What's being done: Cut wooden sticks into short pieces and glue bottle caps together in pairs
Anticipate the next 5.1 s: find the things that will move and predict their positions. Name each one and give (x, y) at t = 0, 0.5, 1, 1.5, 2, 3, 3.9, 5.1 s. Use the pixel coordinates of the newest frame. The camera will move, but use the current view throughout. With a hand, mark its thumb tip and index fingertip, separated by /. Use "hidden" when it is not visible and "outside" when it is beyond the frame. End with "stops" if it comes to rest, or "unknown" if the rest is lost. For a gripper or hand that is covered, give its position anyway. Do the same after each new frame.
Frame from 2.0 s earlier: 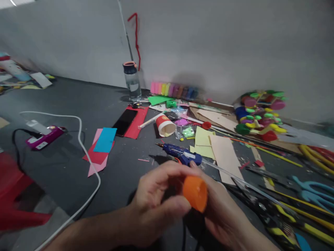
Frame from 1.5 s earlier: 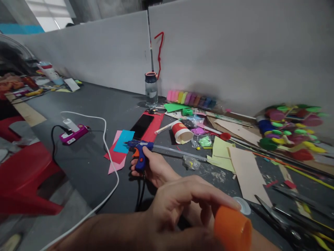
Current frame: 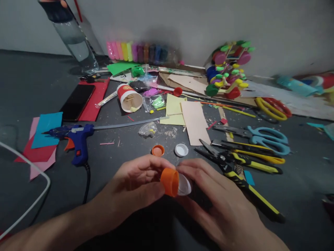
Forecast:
large orange bottle cap: (170, 182) (175, 185) (173, 182) (176, 184) (176, 184) (173, 180) stops
large translucent white bottle cap: (184, 185) (192, 184) (191, 183) (188, 185) (187, 185) (182, 180) stops
left hand: (169, 186)/(177, 172) (176, 190)/(181, 170) (174, 190)/(178, 170) (176, 194)/(180, 174) (173, 195)/(179, 175) (175, 181)/(180, 168) (176, 181)/(180, 167) (178, 189)/(178, 174)
right hand: (182, 186)/(174, 177) (185, 203)/(187, 176) (181, 195)/(186, 172) (175, 203)/(183, 181) (175, 201)/(184, 181) (180, 191)/(182, 175) (179, 188)/(182, 174) (181, 182)/(182, 182)

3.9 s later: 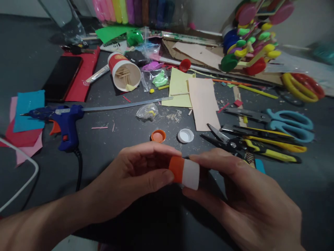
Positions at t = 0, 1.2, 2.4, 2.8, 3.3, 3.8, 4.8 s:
left hand: (180, 173)/(186, 156) (182, 182)/(182, 164) (182, 181)/(186, 161) (181, 180)/(186, 161) (182, 172)/(186, 167) (185, 176)/(184, 166) (181, 174)/(184, 163)
right hand: (183, 180)/(188, 165) (186, 174)/(187, 173) (187, 175)/(189, 172) (186, 175)/(187, 172) (188, 180)/(189, 147) (189, 178)/(189, 164) (191, 179)/(189, 166)

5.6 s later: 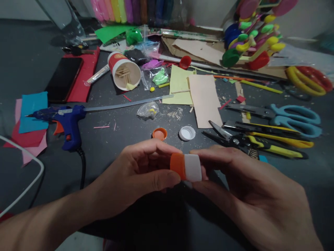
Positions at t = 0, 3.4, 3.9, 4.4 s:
right hand: (192, 173)/(192, 161) (66, 91)/(54, 85) (74, 80)/(76, 72) (73, 127)/(85, 125)

